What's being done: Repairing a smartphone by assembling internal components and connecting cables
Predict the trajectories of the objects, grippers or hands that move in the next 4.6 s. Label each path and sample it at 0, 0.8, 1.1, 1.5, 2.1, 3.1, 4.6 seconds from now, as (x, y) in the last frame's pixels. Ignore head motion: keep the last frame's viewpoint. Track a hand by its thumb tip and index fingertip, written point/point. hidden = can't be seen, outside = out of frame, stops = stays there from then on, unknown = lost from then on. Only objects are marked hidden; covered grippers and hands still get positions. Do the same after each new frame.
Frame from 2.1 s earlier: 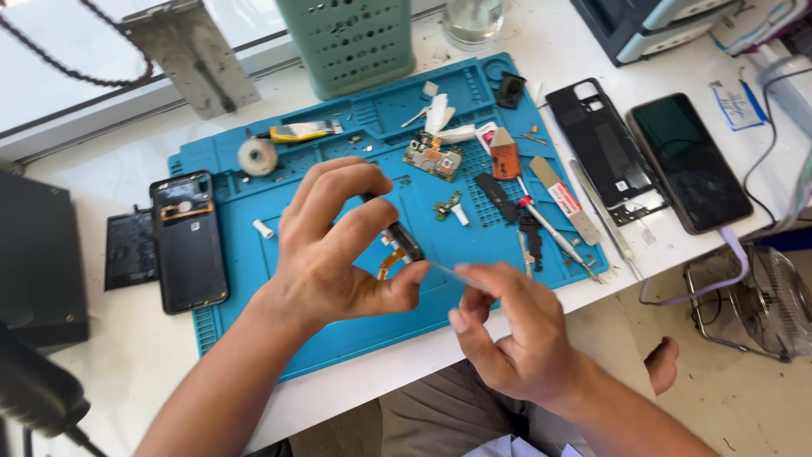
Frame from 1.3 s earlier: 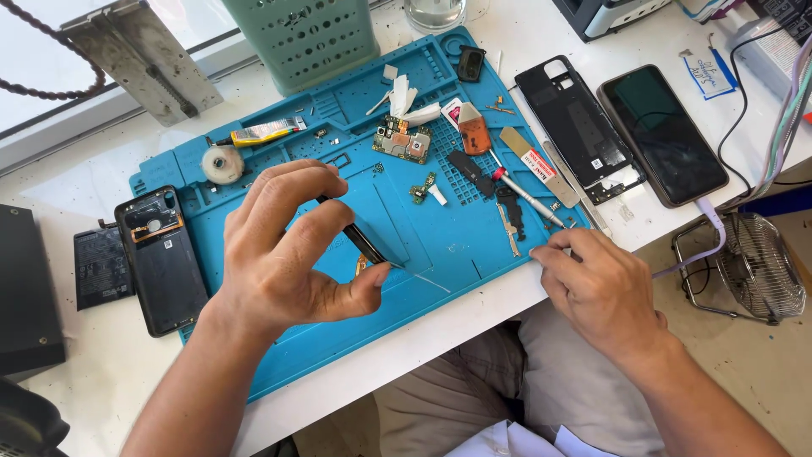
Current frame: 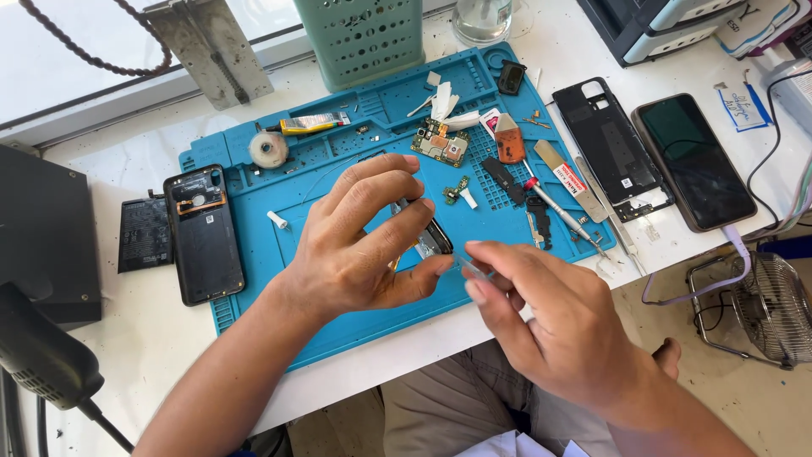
black smartphone screen and frame assembly: (419, 226) (413, 217) (405, 219) (401, 228) (388, 229) (387, 231) (395, 233)
thin translucent plastic pry card: (472, 269) (447, 249) (436, 255) (430, 257) (428, 257) (423, 258) (431, 254)
left hand: (449, 264)/(426, 213) (437, 249)/(416, 214) (430, 250)/(412, 222) (421, 259)/(409, 223) (415, 255)/(405, 228) (410, 263)/(403, 228) (395, 245)/(409, 220)
right hand: (477, 287)/(471, 249) (456, 252)/(460, 261) (448, 259)/(445, 262) (442, 263)/(444, 270) (445, 263)/(439, 255) (434, 266)/(427, 252) (441, 262)/(439, 258)

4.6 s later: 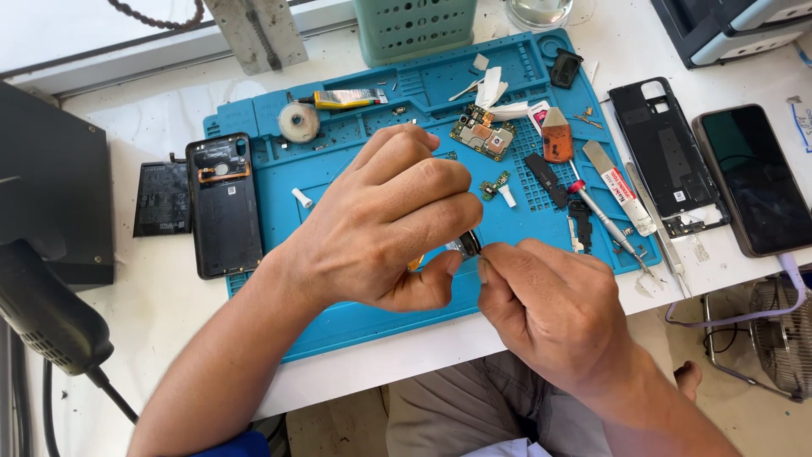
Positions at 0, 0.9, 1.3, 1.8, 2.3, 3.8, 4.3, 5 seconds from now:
left hand: (456, 245)/(469, 217) (494, 265)/(470, 222) (489, 260)/(472, 221) (494, 263)/(474, 225) (493, 260)/(470, 224) (490, 266)/(476, 225) stops
right hand: (490, 265)/(487, 260) (490, 269)/(475, 264) (495, 265)/(484, 271) (497, 270)/(485, 279) (491, 267)/(488, 283) (489, 267)/(490, 280) stops

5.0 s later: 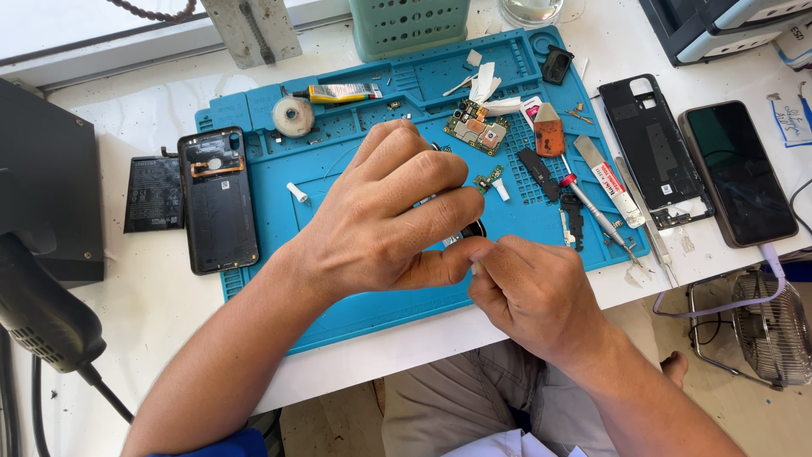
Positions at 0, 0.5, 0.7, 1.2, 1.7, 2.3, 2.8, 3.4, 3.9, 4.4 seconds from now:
black smartphone screen and frame assembly: (453, 220) (458, 211) (460, 211) (456, 209) (457, 208) (458, 206) (459, 207) (461, 206) (461, 207) (468, 203)
right hand: (485, 256)/(491, 274) (483, 261)/(472, 256) (488, 258)/(478, 268) (502, 268)/(487, 254) (499, 261)/(490, 248) (488, 260)/(476, 255) (486, 258)/(491, 273) (485, 262)/(479, 268) (485, 264)/(480, 267) (466, 271)/(483, 288)

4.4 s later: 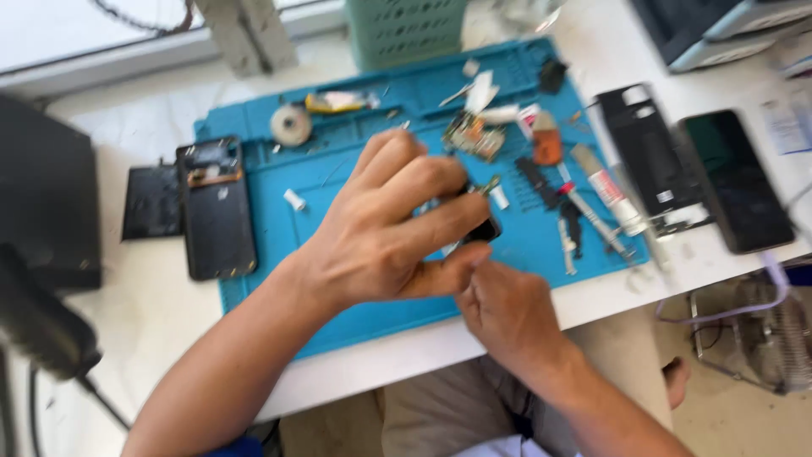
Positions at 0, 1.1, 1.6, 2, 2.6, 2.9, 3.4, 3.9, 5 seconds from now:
black smartphone screen and frame assembly: (466, 213) (475, 201) (472, 207) (452, 212) (445, 218) (446, 198) (426, 182) (431, 173) (430, 204)
thin translucent plastic pry card: hidden (461, 266) (460, 265) (458, 265) (576, 91) (558, 82) stops
left hand: (483, 254)/(480, 211) (477, 255)/(480, 204) (472, 258)/(486, 203) (461, 258)/(458, 214) (458, 262)/(451, 213) (455, 254)/(454, 192) (442, 198)/(450, 130) (441, 200)/(441, 108) (458, 245)/(429, 160)
right hand: (466, 277)/(482, 294) (475, 273)/(472, 281) (473, 273)/(477, 293) (470, 274)/(472, 287) (578, 111)/(588, 94) (581, 85)/(588, 56) (414, 259)/(427, 157) (417, 266)/(432, 168) (417, 282)/(419, 208)

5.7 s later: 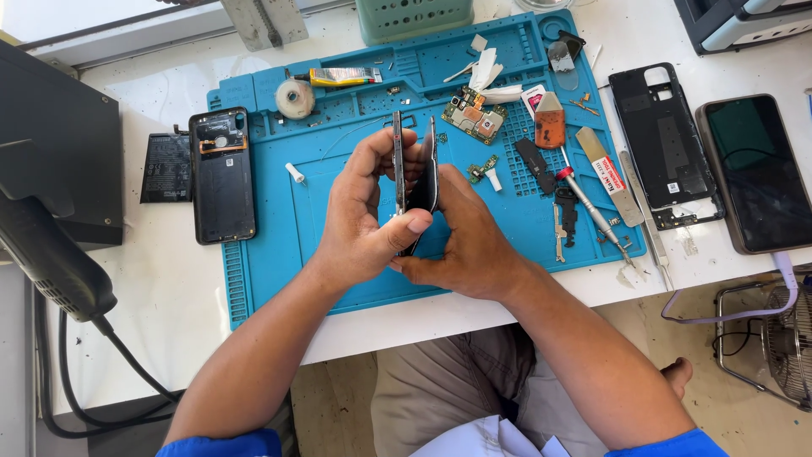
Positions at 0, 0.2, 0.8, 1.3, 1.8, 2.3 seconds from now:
black smartphone screen and frame assembly: (414, 180) (414, 181) (396, 183) (388, 186) (377, 181) (383, 189)
left hand: (431, 223)/(409, 135) (431, 222)/(409, 135) (400, 206)/(407, 133) (381, 208)/(409, 134) (365, 206)/(400, 136) (378, 225)/(407, 147)
right hand: (392, 256)/(400, 200) (392, 257)/(401, 204) (385, 258)/(399, 177) (385, 261)/(401, 173) (383, 260)/(405, 172) (387, 260)/(405, 182)

